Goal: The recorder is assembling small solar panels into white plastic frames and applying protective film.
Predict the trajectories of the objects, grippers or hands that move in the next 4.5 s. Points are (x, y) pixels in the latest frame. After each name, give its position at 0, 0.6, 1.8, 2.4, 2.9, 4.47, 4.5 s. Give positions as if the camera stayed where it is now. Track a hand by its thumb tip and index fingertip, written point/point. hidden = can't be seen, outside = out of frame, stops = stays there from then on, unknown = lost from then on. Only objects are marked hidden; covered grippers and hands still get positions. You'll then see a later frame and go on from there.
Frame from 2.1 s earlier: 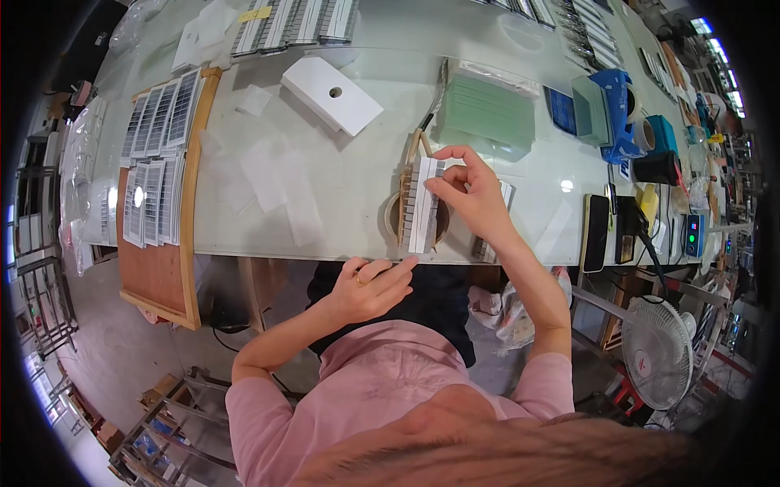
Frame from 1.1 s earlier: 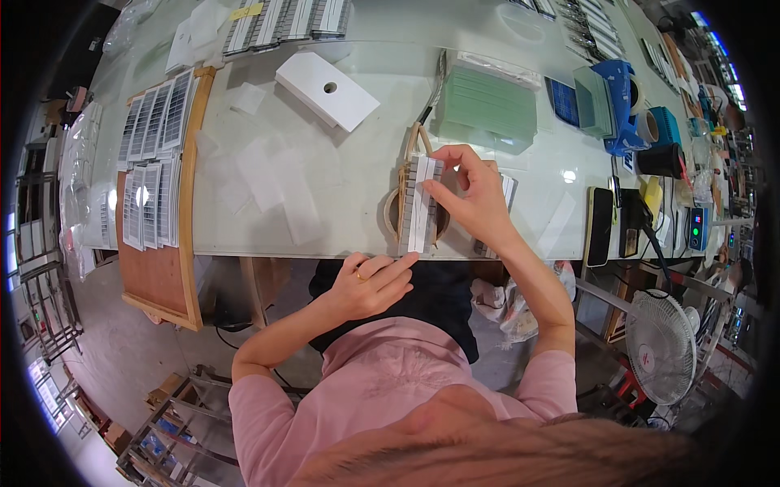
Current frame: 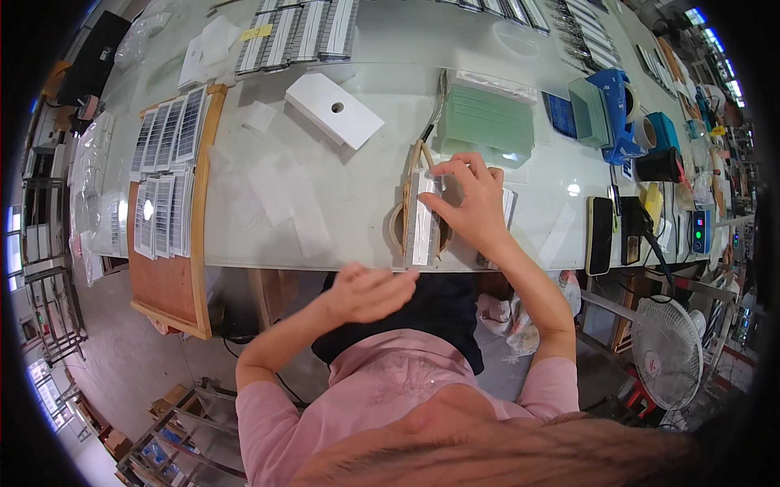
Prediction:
solar cell strip: (423, 219) (424, 226) hidden hidden (414, 238) (142, 217) (143, 216)
white backing sheet with hole: (335, 108) (337, 109) (422, 218) (433, 232) hidden hidden hidden
left hand: (398, 279)/(402, 277) (353, 128)/(345, 120) (397, 274)/(400, 268) (415, 249)/(422, 210) (402, 235)/(385, 211) (139, 217)/(137, 207) (137, 216)/(135, 206)
right hand: (426, 199)/(437, 180) (434, 188)/(438, 183) (432, 219)/(451, 215) (456, 239)/(466, 236) (441, 221)/(463, 206) (528, 113)/(529, 101) (537, 106)/(539, 90)

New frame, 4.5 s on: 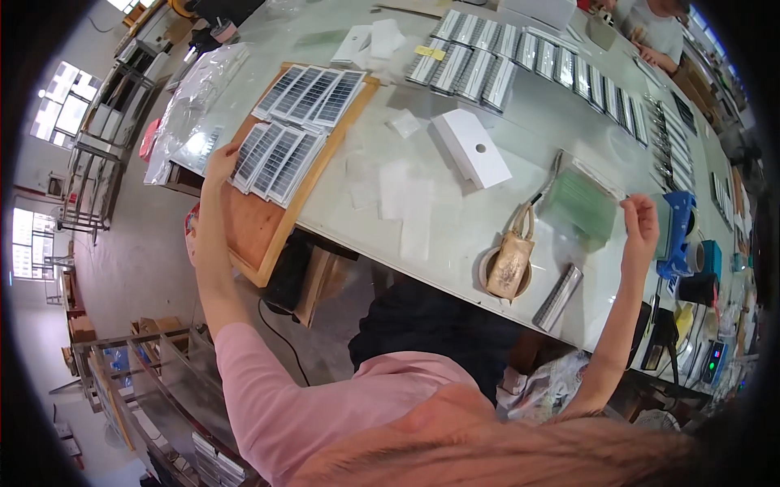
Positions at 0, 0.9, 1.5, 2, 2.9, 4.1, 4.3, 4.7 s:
clear glass plate: (600, 195) (510, 268) (510, 268) (510, 268) (510, 268) (510, 268) hidden hidden
translucent film sheet: hidden (473, 264) (503, 279) (509, 271) (507, 267) (507, 267) (507, 267) hidden
solar cell strip: hidden hidden hidden hidden (567, 302) (566, 298) (528, 276) (510, 270)
left hand: (239, 149)/(240, 140) (475, 244)/(478, 231) (465, 311)/(479, 309) (474, 307)/(477, 301) (469, 321)/(475, 317) stops
right hand: (623, 208)/(627, 196) (512, 281)/(525, 257) (523, 261)/(531, 261) (533, 254)/(546, 252) (577, 291)/(588, 277) (581, 287)/(591, 269) (551, 260)/(559, 242) (525, 249)/(532, 236)

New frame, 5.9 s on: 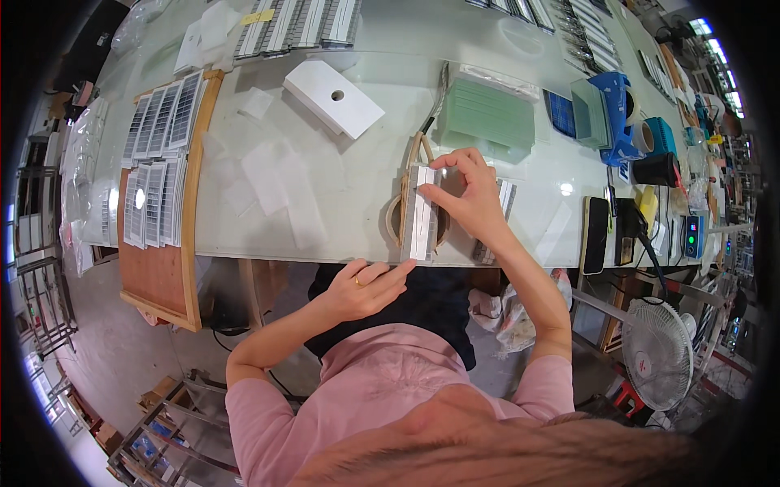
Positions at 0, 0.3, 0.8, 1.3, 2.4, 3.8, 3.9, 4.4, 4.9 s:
solar cell strip: (422, 213) (421, 213) (422, 213) (424, 213) hidden (412, 225) (413, 225) (397, 238) (132, 203)
white backing sheet with hole: (335, 96) (335, 96) (338, 93) (388, 114) (421, 213) hidden hidden hidden hidden
left hand: (398, 281)/(397, 276) (398, 280)/(396, 276) (371, 141)/(351, 121) (367, 178)/(372, 163) (394, 267)/(398, 260) (397, 233)/(376, 227) (397, 233)/(379, 224) (388, 237)/(384, 217) (130, 206)/(127, 191)
right hand: (425, 192)/(437, 169) (424, 192)/(437, 170) (425, 192)/(435, 180) (440, 172)/(436, 173) (425, 214)/(447, 203) (439, 211)/(461, 182) (439, 211)/(462, 181) (421, 219)/(443, 195) (495, 150)/(500, 126)

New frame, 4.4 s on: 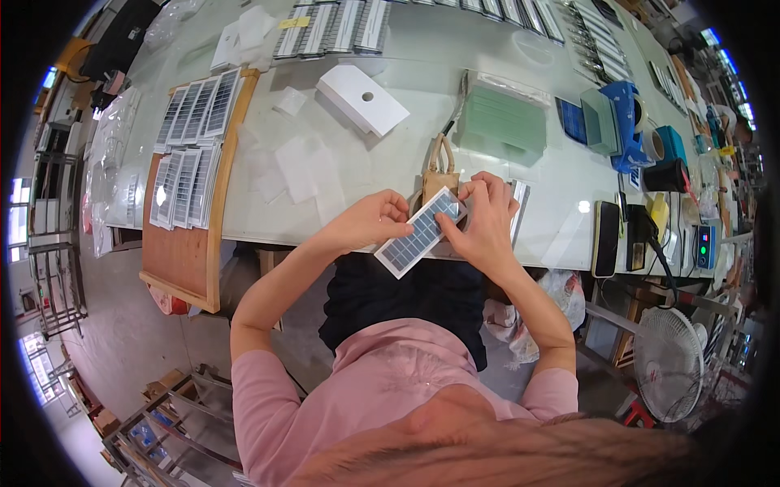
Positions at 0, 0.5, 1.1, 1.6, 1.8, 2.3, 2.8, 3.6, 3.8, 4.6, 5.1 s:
solar cell strip: (420, 233) (168, 182) (163, 188) stops
clear glass plate: hidden hidden (513, 147) (447, 200) (447, 204) (443, 209) stops
translucent film sheet: hidden hidden hidden hidden hidden (398, 230) (421, 213) (433, 251) (440, 219) (443, 207) (443, 207)
left hand: (411, 232)/(408, 214) (162, 188)/(160, 174) (185, 165)/(182, 154) (265, 126)/(259, 108) (291, 107)/(295, 89) (396, 195)/(409, 182) (418, 219)/(432, 176) (334, 183)/(334, 159) (394, 246)/(413, 246) (421, 253)/(426, 249) (425, 253)/(432, 242)
right hand: (443, 217)/(465, 195) (514, 157)/(518, 133) (525, 141)/(544, 104) (460, 204)/(467, 155) (457, 204)/(465, 156) (432, 201)/(430, 178) (417, 215)/(434, 203) (450, 245)/(454, 241) (460, 202)/(466, 198) (461, 179)/(468, 178) (505, 191)/(513, 175)

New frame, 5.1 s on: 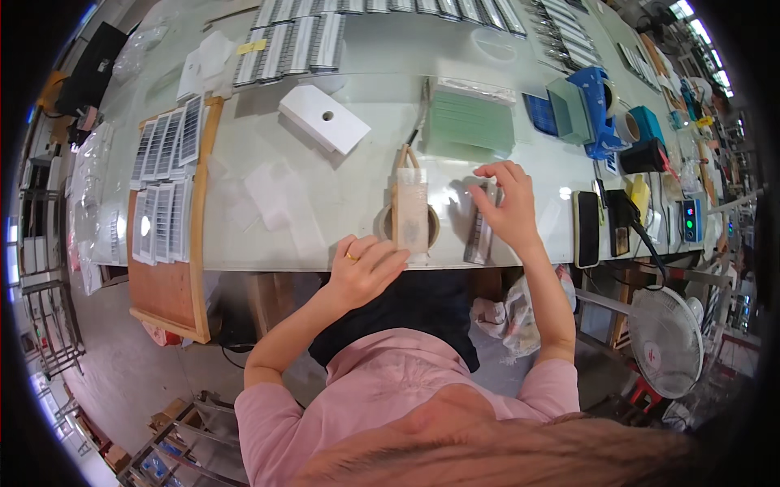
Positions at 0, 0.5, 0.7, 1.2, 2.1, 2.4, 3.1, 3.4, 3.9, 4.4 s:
solar cell strip: (484, 225) (490, 224) (478, 217) (410, 211) (412, 213) (412, 213) (412, 215) (413, 214) (411, 217) (412, 221)
white backing sheet with hole: (325, 117) (325, 117) (325, 117) (325, 117) (325, 117) (325, 117) (325, 117) (325, 117) (327, 116) (387, 137)
left hand: (399, 264)/(404, 253) (396, 275)/(403, 269) (403, 283)/(408, 278) (403, 286)/(405, 278) (402, 286)/(403, 279) (401, 286)/(402, 280) (397, 286)/(401, 279) (398, 284)/(400, 279) (351, 149)/(333, 134) (369, 198)/(378, 182)
right hand: (473, 192)/(480, 175) (498, 212)/(506, 188) (485, 198)/(489, 172) (419, 192)/(422, 170) (421, 192)/(426, 170) (418, 190)/(427, 170) (414, 195)/(424, 174) (414, 195)/(424, 175) (414, 194)/(422, 188) (430, 165)/(425, 172)

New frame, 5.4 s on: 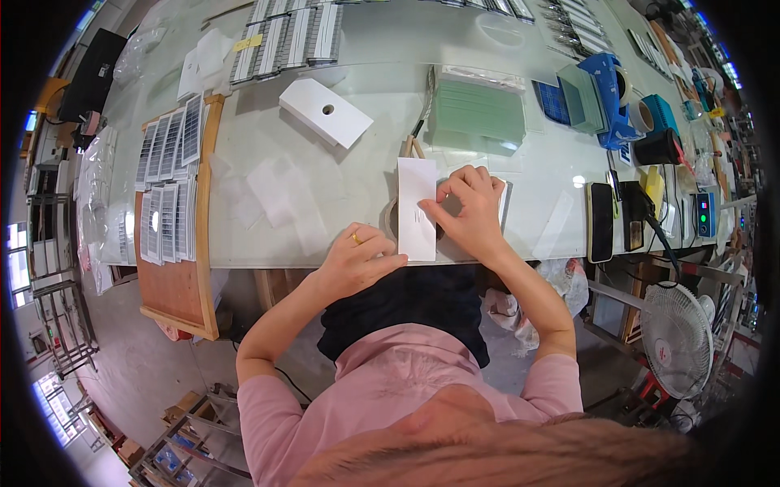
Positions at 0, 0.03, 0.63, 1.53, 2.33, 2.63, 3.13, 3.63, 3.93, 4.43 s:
solar cell strip: hidden hidden hidden (413, 242) (390, 203) (392, 206) stops
left hand: (394, 264)/(399, 261) (394, 264)/(399, 261) (406, 233)/(416, 191) (395, 234)/(409, 204) (363, 192)/(400, 173) (348, 189)/(404, 168) (357, 190)/(403, 167) stops
right hand: (427, 206)/(444, 201) (427, 205)/(444, 199) (443, 224)/(452, 220) (424, 230)/(434, 220) (419, 259)/(423, 247) (421, 258)/(425, 253) stops

